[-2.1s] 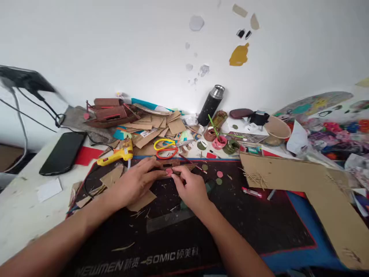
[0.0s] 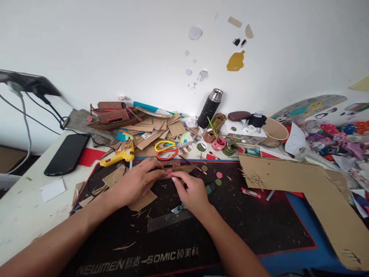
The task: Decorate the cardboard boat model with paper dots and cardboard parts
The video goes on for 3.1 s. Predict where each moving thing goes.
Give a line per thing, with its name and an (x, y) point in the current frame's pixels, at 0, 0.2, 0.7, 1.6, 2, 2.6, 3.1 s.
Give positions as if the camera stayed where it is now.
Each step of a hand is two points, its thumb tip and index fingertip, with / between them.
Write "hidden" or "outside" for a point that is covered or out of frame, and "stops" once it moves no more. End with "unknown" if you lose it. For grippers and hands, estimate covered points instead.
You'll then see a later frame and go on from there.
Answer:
left hand: (158, 175)/(169, 175) (159, 174)/(170, 173) (156, 175)/(171, 174) (158, 175)/(168, 174) (159, 174)/(165, 167) (156, 177)/(171, 175) (157, 176)/(171, 173)
right hand: (175, 177)/(169, 175) (178, 175)/(172, 173) (177, 176)/(171, 176) (177, 177)/(171, 176) (182, 173)/(176, 173) (176, 178)/(168, 174) (174, 180)/(167, 173)

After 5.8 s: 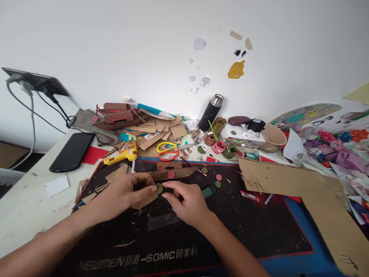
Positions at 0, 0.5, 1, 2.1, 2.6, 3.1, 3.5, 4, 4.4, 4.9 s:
yellow hot glue gun: (124, 155) (124, 155) (124, 155) (125, 147) (92, 128) (136, 156) (142, 164) (148, 166) (148, 158) (153, 150)
green paper dot: (159, 189) (158, 192) (163, 189) (174, 178) (175, 176) (169, 175) (168, 173) (166, 174) (164, 173) (166, 169)
left hand: (160, 187)/(151, 196) (158, 190)/(150, 201) (147, 176)/(145, 182) (126, 152)/(121, 149) (99, 134)/(97, 138) (142, 170)/(141, 162) (160, 169)/(153, 168) (166, 172)/(160, 172) (164, 172)/(157, 167) (165, 164)/(158, 164)
right hand: (163, 192)/(160, 186) (159, 199)/(158, 187) (164, 193)/(161, 185) (178, 173)/(177, 185) (179, 171)/(177, 181) (173, 170)/(172, 180) (172, 169)/(170, 179) (169, 170)/(167, 179) (169, 171)/(165, 175) (172, 168)/(163, 171)

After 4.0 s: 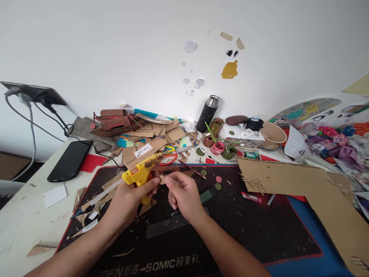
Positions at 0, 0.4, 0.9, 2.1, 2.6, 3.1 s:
yellow hot glue gun: (141, 172) (141, 165) (145, 157) (156, 164) (156, 164) (158, 167)
green paper dot: (162, 179) (160, 178) (162, 174) (186, 161) stops
left hand: (162, 177)/(157, 178) (160, 177)/(153, 173) (161, 169)/(154, 169) (159, 171)/(152, 186) (163, 171)/(153, 185) (165, 173)/(155, 178)
right hand: (165, 176)/(165, 184) (164, 176)/(162, 181) (167, 174)/(160, 176) (191, 161)/(190, 172) stops

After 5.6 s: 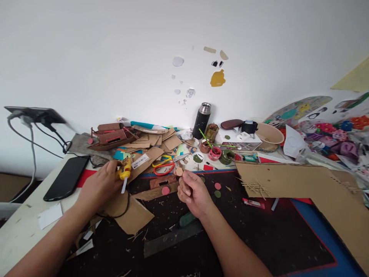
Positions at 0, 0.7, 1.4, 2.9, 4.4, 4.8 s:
green paper dot: (179, 171) (172, 179) (174, 186) stops
right hand: (183, 172)/(185, 182) (172, 181)/(172, 181) (176, 191)/(174, 182) (175, 191)/(174, 183) (174, 190)/(173, 181) (174, 190)/(173, 179)

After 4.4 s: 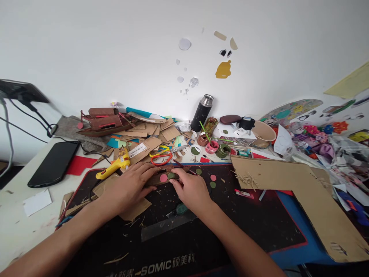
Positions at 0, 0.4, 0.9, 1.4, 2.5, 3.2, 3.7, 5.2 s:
left hand: (154, 183)/(162, 169) (154, 184)/(161, 169) (155, 183)/(159, 169) (154, 183)/(160, 169) (152, 183)/(159, 169) (152, 183)/(159, 169) (153, 183)/(159, 169) (151, 186)/(154, 170)
right hand: (172, 180)/(171, 171) (172, 180)/(171, 170) (171, 188)/(169, 177) (173, 188)/(169, 177) (171, 187)/(168, 175) (171, 188)/(168, 175) (171, 189)/(168, 177) (203, 175)/(200, 169)

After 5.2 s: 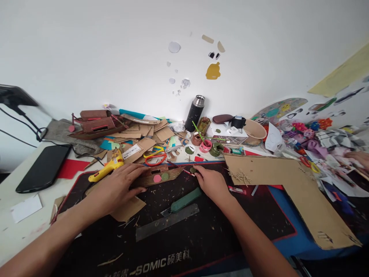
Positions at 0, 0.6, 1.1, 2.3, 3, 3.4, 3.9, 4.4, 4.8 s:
yellow hot glue gun: (110, 166) (110, 166) (110, 166) (110, 166) (110, 166) (113, 162) (105, 160) (109, 155) (125, 167)
green paper dot: (193, 170) (194, 170) (173, 184) (149, 205) (148, 201) (159, 172) (164, 158) (171, 158) (171, 159)
left hand: (145, 186)/(148, 170) (145, 186)/(149, 170) (148, 187)/(152, 173) (140, 201)/(149, 209) (118, 174)/(119, 166) (116, 171)/(114, 164) (110, 163)/(105, 162) (122, 159)/(122, 162) (136, 172)/(134, 182)
right hand: (197, 174)/(194, 167) (195, 170)/(193, 169) (173, 185)/(170, 186) (147, 209)/(143, 207) (148, 206)/(146, 202) (160, 173)/(156, 172) (165, 158)/(162, 159) (174, 158)/(170, 159) (173, 160)/(169, 161)

